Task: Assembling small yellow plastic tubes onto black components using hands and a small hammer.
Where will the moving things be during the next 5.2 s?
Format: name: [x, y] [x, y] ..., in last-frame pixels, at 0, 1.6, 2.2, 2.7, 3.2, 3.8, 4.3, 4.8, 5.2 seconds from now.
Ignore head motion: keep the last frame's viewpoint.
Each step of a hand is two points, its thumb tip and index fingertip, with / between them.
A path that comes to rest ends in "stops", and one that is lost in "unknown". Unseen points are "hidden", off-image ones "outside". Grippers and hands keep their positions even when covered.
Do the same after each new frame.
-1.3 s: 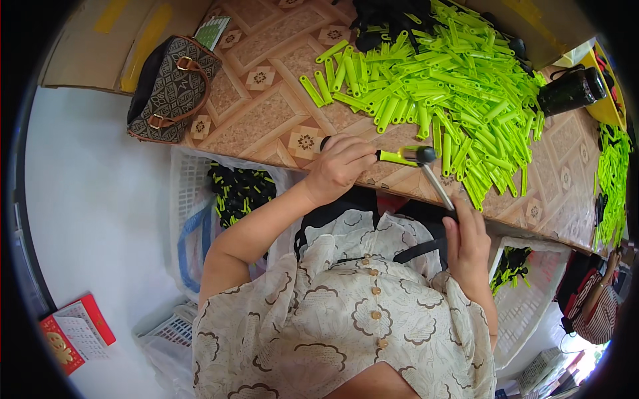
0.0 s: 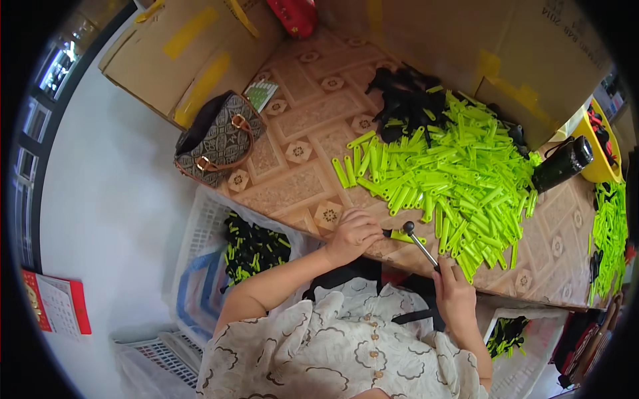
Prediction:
small hammer with black grip: [426, 253] [523, 255] stops
black utensil with yellow-green handle: [391, 234] [387, 231] [390, 237] [438, 249] [423, 221] [409, 230] [246, 254] hidden hidden
left hand: [381, 238]/[377, 232] [382, 242]/[390, 229] [376, 239]/[387, 226] [428, 249]/[442, 235] [410, 228]/[418, 212] [400, 237]/[411, 216] [250, 264]/[247, 244] [352, 205]/[354, 187] [386, 202]/[405, 168]

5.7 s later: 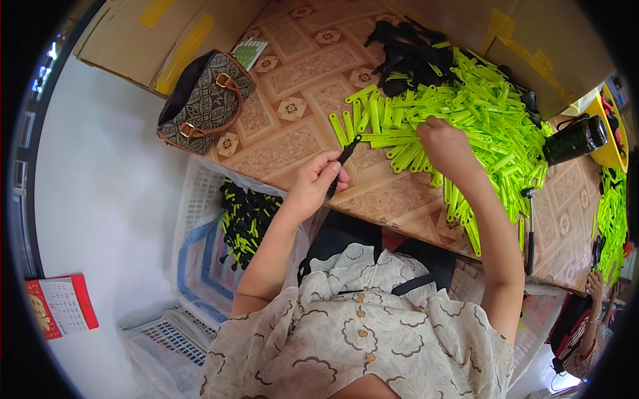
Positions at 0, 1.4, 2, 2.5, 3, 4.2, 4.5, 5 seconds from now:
black slotted spoon head: [342, 162] [401, 179] [390, 192] [392, 207] [390, 259] [379, 220] stops
yellow-green plastic handle: hidden [440, 168] [430, 173] [430, 197] [431, 250] [418, 211] [418, 212] [417, 217]
left hand: [336, 163]/[344, 158] [406, 183]/[411, 167] [409, 194]/[414, 178] [411, 206]/[414, 195] [403, 245]/[411, 251] [407, 210]/[415, 203] [406, 215]/[416, 209] [410, 220]/[415, 214]
right hand: [430, 143]/[424, 138] [442, 169]/[440, 171] [431, 177]/[431, 174] [417, 203]/[419, 194] [421, 257]/[419, 248] [432, 222]/[426, 200] [431, 223]/[426, 201] [429, 228]/[425, 211]

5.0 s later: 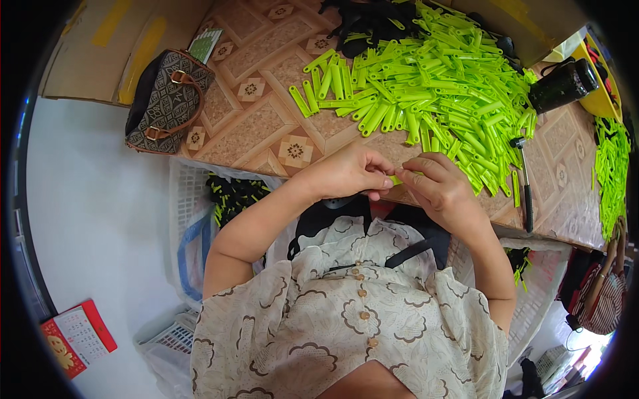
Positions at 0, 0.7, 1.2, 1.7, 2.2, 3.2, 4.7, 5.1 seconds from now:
small hammer with black grip: [527, 184] [527, 184] [527, 184] [535, 177] [439, 183] [422, 179] [546, 174] [536, 174]
black slotted spoon head: [357, 193] [348, 173] [331, 154] [334, 159] [334, 160] [334, 158] [336, 161] [349, 164]
yellow-green plastic handle: [397, 181] [409, 171] [385, 152] [387, 149] [388, 150] [376, 152] [387, 150] [399, 163]
left hand: [390, 184]/[396, 178] [384, 174]/[388, 162] [351, 162]/[362, 148] [356, 175]/[367, 152] [359, 174]/[369, 153] [343, 167]/[346, 155] [345, 164]/[344, 155] [354, 170]/[360, 160]
right hand: [412, 190]/[403, 172] [414, 180]/[416, 168] [481, 170]/[494, 146] [534, 200]/[539, 191] [438, 208]/[446, 187] [436, 205]/[443, 182] [544, 190]/[550, 181] [412, 173]/[417, 148]

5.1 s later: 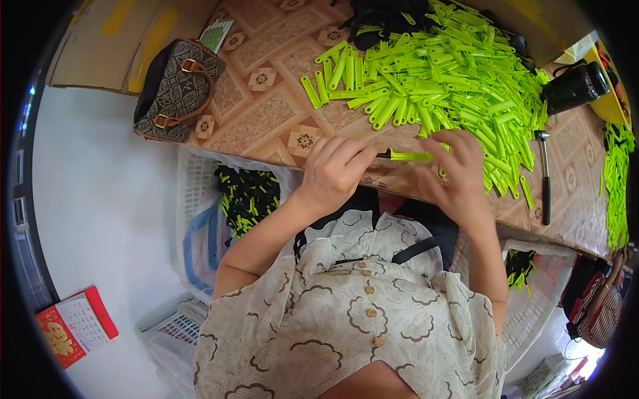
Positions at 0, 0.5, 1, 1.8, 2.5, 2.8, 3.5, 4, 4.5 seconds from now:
black slotted spoon head: [359, 156] [313, 173] [273, 189] hidden hidden hidden hidden hidden hidden
yellow-green plastic handle: [410, 157] [364, 168] [324, 179] hidden hidden hidden hidden hidden hidden
bunch of black utensil heads: [386, 19] [386, 19] [386, 19] [378, 20] [385, 37] [379, 46] stops
black slotted spoon head: hidden hidden hidden hidden [422, 84] [434, 96] [434, 96] [434, 96] [451, 107]
left hand: [364, 163]/[371, 152] [387, 168]/[396, 146] [293, 192]/[299, 181] [347, 4]/outside [386, 88]/[401, 67] [367, 128]/[358, 80] [371, 129]/[368, 101] [371, 104]/[374, 96] [442, 118]/[456, 92]
right hand: [423, 168]/[428, 143] [401, 170]/[400, 155] [379, 164]/[374, 126] [394, 0]/outside [434, 70]/[428, 60] [486, 21]/[492, 23] [445, 130]/[451, 125] [472, 123]/[468, 111] [460, 120]/[468, 105]

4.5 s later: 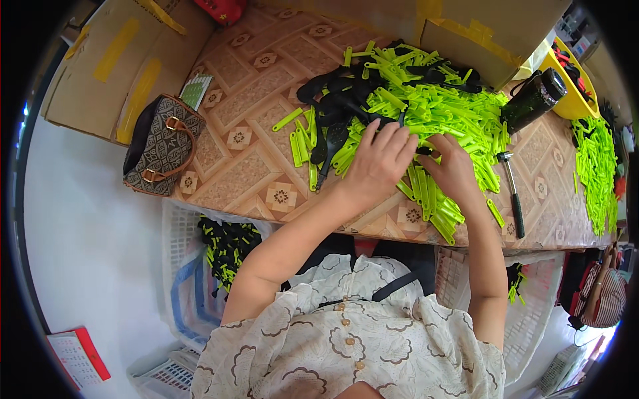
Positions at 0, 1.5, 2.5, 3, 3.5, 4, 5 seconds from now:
black slotted spoon head: [411, 149] [375, 198] [363, 215] [353, 216] [345, 226] [345, 221] hidden
yellow-green plastic handle: hidden [402, 196] [388, 215] [385, 218] [390, 214] [393, 181] [383, 208]
left hand: [402, 161]/[413, 135] [384, 202]/[387, 191] [382, 223]/[380, 210] [370, 225]/[368, 217] [368, 222]/[364, 235] [370, 204]/[375, 193] [371, 214]/[370, 207]
right hand: [421, 159]/[428, 143] [402, 197]/[403, 189] [390, 218]/[394, 214] [389, 221]/[392, 217] [419, 209]/[419, 190] [463, 162]/[465, 154] [397, 216]/[390, 200]

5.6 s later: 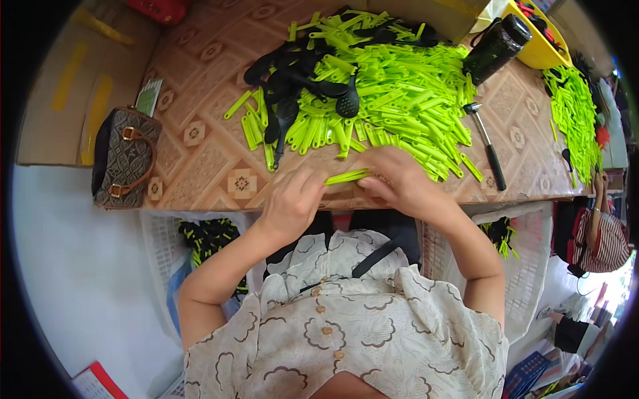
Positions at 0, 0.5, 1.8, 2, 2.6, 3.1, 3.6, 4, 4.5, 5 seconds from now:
small hammer with black grip: [488, 146] [506, 142] [358, 201] [379, 189] [358, 198] [370, 185] [407, 174] [518, 153] [508, 153] [508, 153]
black slotted spoon head: hidden [285, 184] [284, 188] [286, 186] [294, 185] [294, 183] [293, 184] [305, 180] [304, 188] hidden
yellow-green plastic handle: [346, 179] [337, 170] [338, 170] [333, 171] [331, 173] [333, 170] [330, 172] [355, 164] [356, 175] [347, 186]
left hand: [320, 189]/[322, 174] [312, 193]/[314, 177] [311, 185]/[303, 176] [312, 185]/[306, 178] [298, 189]/[295, 187] [297, 188]/[292, 186] [292, 188]/[289, 185] [311, 184]/[310, 167] [314, 191]/[317, 179] [328, 198]/[329, 181]
right hand: [376, 175]/[374, 151] [509, 163]/[512, 153] [387, 223]/[389, 208] [403, 219]/[406, 208] [384, 226]/[385, 208] [395, 222]/[396, 205] [432, 208]/[433, 191] [519, 171]/[525, 162] [369, 183]/[368, 166] [354, 193]/[348, 180]

